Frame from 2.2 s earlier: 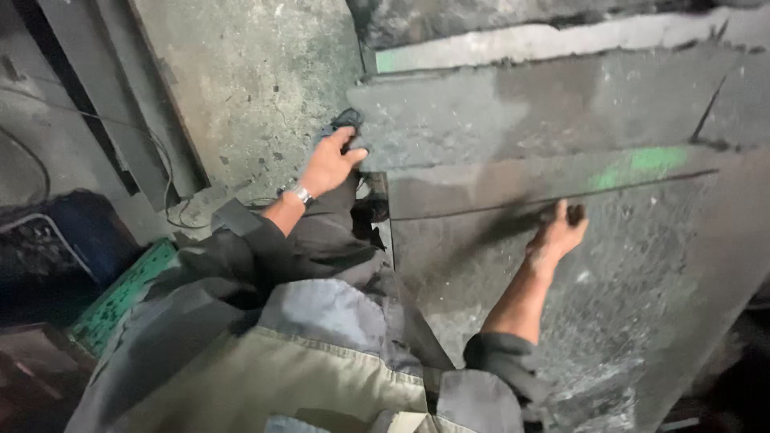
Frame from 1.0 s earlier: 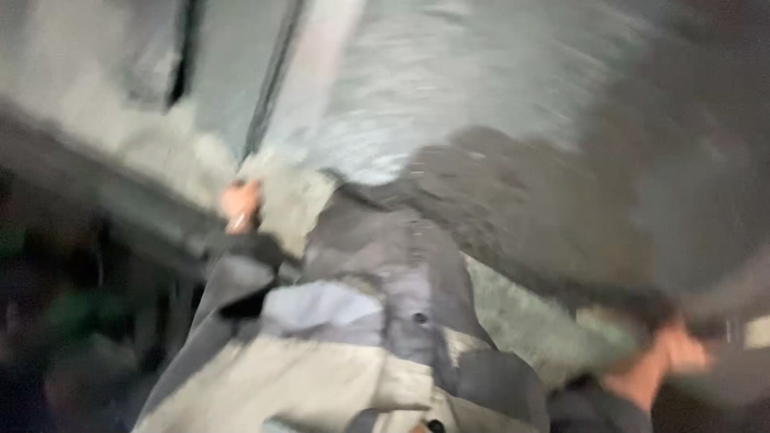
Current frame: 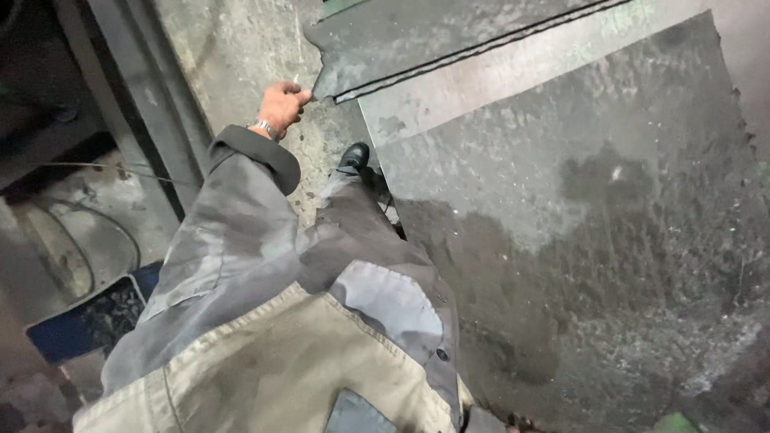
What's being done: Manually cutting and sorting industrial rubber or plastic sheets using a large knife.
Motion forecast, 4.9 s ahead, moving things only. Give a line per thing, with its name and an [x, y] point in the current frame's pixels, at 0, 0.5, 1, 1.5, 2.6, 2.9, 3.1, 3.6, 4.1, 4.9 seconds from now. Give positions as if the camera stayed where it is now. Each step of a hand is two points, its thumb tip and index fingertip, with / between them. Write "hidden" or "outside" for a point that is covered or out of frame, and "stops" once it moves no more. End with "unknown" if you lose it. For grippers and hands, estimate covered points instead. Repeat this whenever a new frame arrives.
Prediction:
cleaver with black handle: hidden [481, 267] [461, 230] [381, 169] [317, 131] [313, 128] [329, 159] [325, 159] [324, 156] [306, 121]
long dark rubber strip: [469, 22] [402, 3] [378, 8] [381, 42] [418, 95] [406, 94] [408, 104] [410, 93] [412, 88] [456, 88]
left hand: [309, 95]/[304, 94] [331, 85]/[324, 79] [332, 135]/[328, 135] [312, 117]/[315, 112] [327, 160]/[324, 160] [315, 147]/[309, 153] [309, 151]/[304, 157] [300, 147]/[296, 149] [284, 144]/[286, 144] [329, 158]/[322, 151]
right hand: [557, 416]/[547, 415] [451, 293]/[445, 296] [428, 258]/[425, 265] [377, 214]/[387, 222] [329, 167]/[343, 157] [328, 170]/[341, 150] [335, 196]/[353, 191] [330, 194]/[349, 187] [334, 199]/[345, 187] [319, 153]/[333, 152]

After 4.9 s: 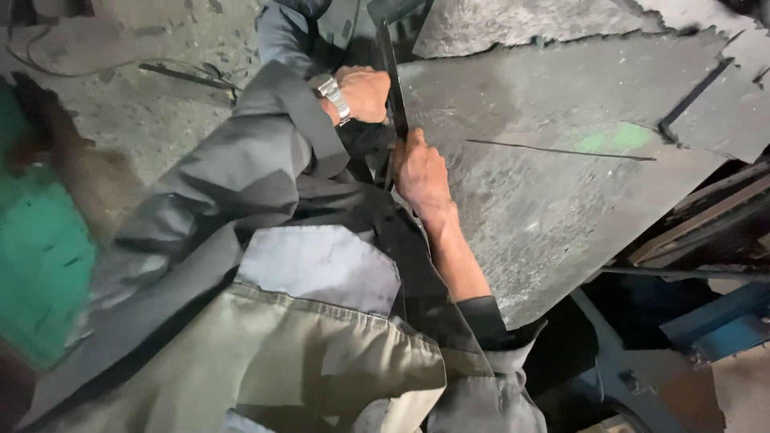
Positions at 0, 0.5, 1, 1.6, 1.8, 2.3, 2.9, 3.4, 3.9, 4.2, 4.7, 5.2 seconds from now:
cleaver with black handle: [393, 84] [391, 88] [403, 131] [392, 87] [399, 140] [381, 83] [407, 70] [450, 119] [566, 252] [566, 302] [566, 302] [614, 257]
long dark rubber strip: [535, 91] [537, 80] [541, 69] [532, 64] [532, 76] [523, 75] [567, 32] stops
small dark rubber offcut: hidden hidden hidden hidden hidden hidden [384, 103] [359, 80] [477, 179] [497, 231] [468, 119] [448, 44]
left hand: [384, 120]/[373, 98] [386, 121]/[374, 114] [386, 122]/[366, 118] [382, 107]/[368, 109] [375, 112]/[364, 115] [386, 120]/[378, 104] [378, 112]/[363, 106] [349, 88]/[337, 77] [472, 173]/[467, 169] [495, 227]/[483, 226] [480, 109]/[468, 99] [473, 6]/[454, 24]
right hand: [400, 144]/[413, 145] [399, 147]/[415, 141] [409, 186]/[423, 189] [399, 150]/[414, 137] [401, 202]/[415, 197] [393, 144]/[399, 139] [403, 121]/[408, 118] [415, 145]/[419, 136] [500, 234]/[513, 238] [501, 247]/[502, 245] [501, 323]/[501, 317] [591, 235]/[587, 231]

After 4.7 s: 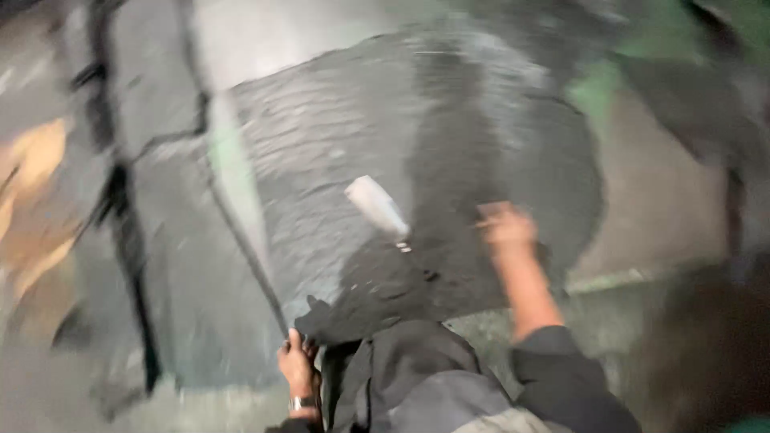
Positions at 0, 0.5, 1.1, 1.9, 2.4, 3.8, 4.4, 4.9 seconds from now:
cleaver with black handle: [385, 216] [352, 186] [295, 162] stops
long dark rubber strip: [211, 265] [211, 265] [173, 219] [151, 222] [145, 238] [90, 225] stops
large dark textured rubber sheet: [409, 180] [409, 180] [409, 180] [409, 180] [409, 180] [300, 171] [321, 149] [310, 116]
small dark rubber offcut: [309, 325] [281, 344] hidden hidden hidden hidden hidden hidden
left hand: [294, 330]/[297, 331] [254, 345]/[271, 343] [199, 360]/[199, 357] [179, 352]/[188, 364] [177, 357]/[178, 363] [227, 338]/[252, 340] [246, 277]/[263, 280] [249, 249]/[264, 255]
right hand: [485, 211]/[489, 196] [344, 181]/[349, 174] [201, 209]/[217, 192] [198, 200]/[218, 196] [199, 203]/[217, 203] [441, 252]/[474, 251] [464, 239]/[474, 247] [454, 200]/[445, 216]

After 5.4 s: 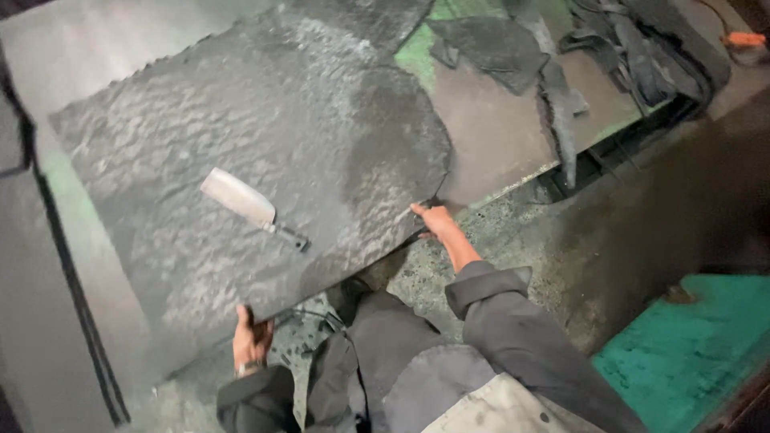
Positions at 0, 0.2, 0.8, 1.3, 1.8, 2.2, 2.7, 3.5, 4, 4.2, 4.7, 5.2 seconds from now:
large dark textured rubber sheet: [253, 162] [271, 153] [283, 160] [282, 166] [290, 175] [256, 194] [253, 200] [283, 197] [253, 235] [245, 233] [255, 230] [263, 232]
left hand: [238, 310]/[253, 304] [243, 294]/[261, 296] [253, 322]/[270, 318] [238, 325]/[247, 319] [248, 326]/[266, 326] [240, 334]/[252, 323] [236, 353]/[254, 351] [234, 348]/[246, 340] [236, 368]/[249, 355] [234, 370]/[243, 360] [236, 364]/[247, 355] [240, 363]/[252, 352]
right hand: [412, 204]/[421, 211] [411, 189]/[419, 200] [420, 216]/[426, 222] [412, 211]/[417, 219] [414, 220]/[423, 221] [404, 221]/[404, 228] [391, 236]/[395, 242] [400, 232]/[404, 238] [387, 237]/[399, 236] [384, 237]/[394, 235] [396, 237]/[405, 234] [395, 236]/[407, 233]

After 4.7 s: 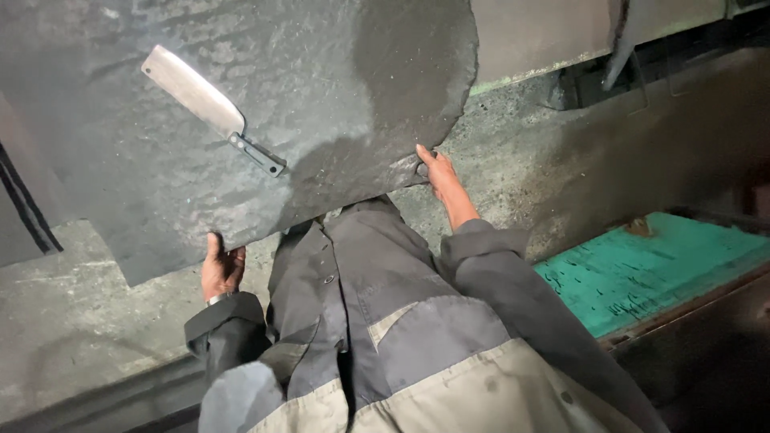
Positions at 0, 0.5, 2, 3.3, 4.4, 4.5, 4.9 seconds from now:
cleaver with black handle: [211, 108] [211, 108] [214, 132] [111, 283] [141, 266] [150, 266] [140, 261]
large dark textured rubber sheet: [247, 90] [249, 96] [163, 130] [159, 140] [108, 192] [111, 194] [96, 205]
left hand: [208, 237]/[219, 230] [213, 237]/[225, 229] [156, 254]/[143, 264] [200, 228]/[201, 230] [172, 261]/[171, 267] [175, 262]/[173, 268] [170, 271]/[162, 273]
right hand: [419, 147]/[422, 148] [419, 145]/[426, 148] [286, 143]/[270, 102] [173, 229]/[166, 214] [200, 219]/[194, 207] [210, 223]/[203, 208] [203, 213]/[190, 201]

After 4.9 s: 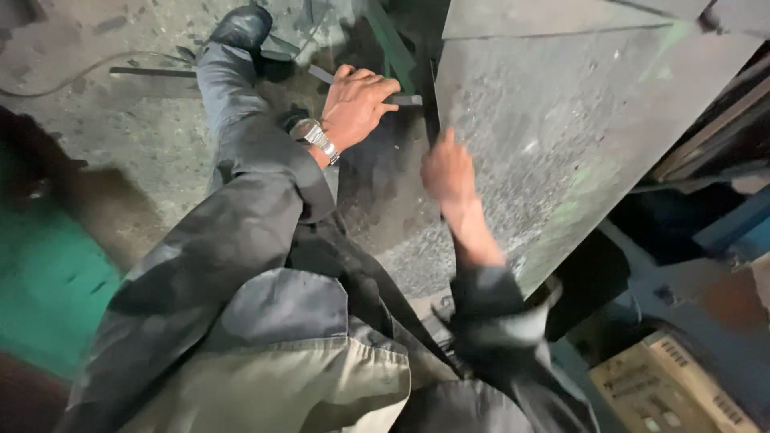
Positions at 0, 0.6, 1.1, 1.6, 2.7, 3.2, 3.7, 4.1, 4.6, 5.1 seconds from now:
cleaver with black handle: [431, 102] [446, 112] [445, 86] [461, 130] [485, 105] [498, 34] [520, 48] [523, 81] [529, 64] [533, 42]
large dark textured rubber sheet: [517, 138] [538, 124] [531, 126] [550, 127] [609, 93] [628, 103] [640, 97] [634, 74] [651, 48] [671, 48]
left hand: [395, 108]/[395, 93] [383, 105]/[388, 85] [408, 120]/[391, 79] [400, 100]/[393, 82] [388, 86]/[389, 78] [376, 93]/[384, 80] [375, 93]/[382, 75] [369, 94]/[376, 68] [363, 91]/[371, 64] [356, 96]/[370, 60]
right hand: [433, 157]/[446, 142] [443, 172]/[462, 149] [445, 139]/[455, 130] [458, 185]/[478, 170] [482, 161]/[496, 151] [504, 84]/[507, 83] [518, 105]/[529, 99] [511, 137]/[528, 132] [521, 119]/[538, 111] [534, 99]/[542, 89]

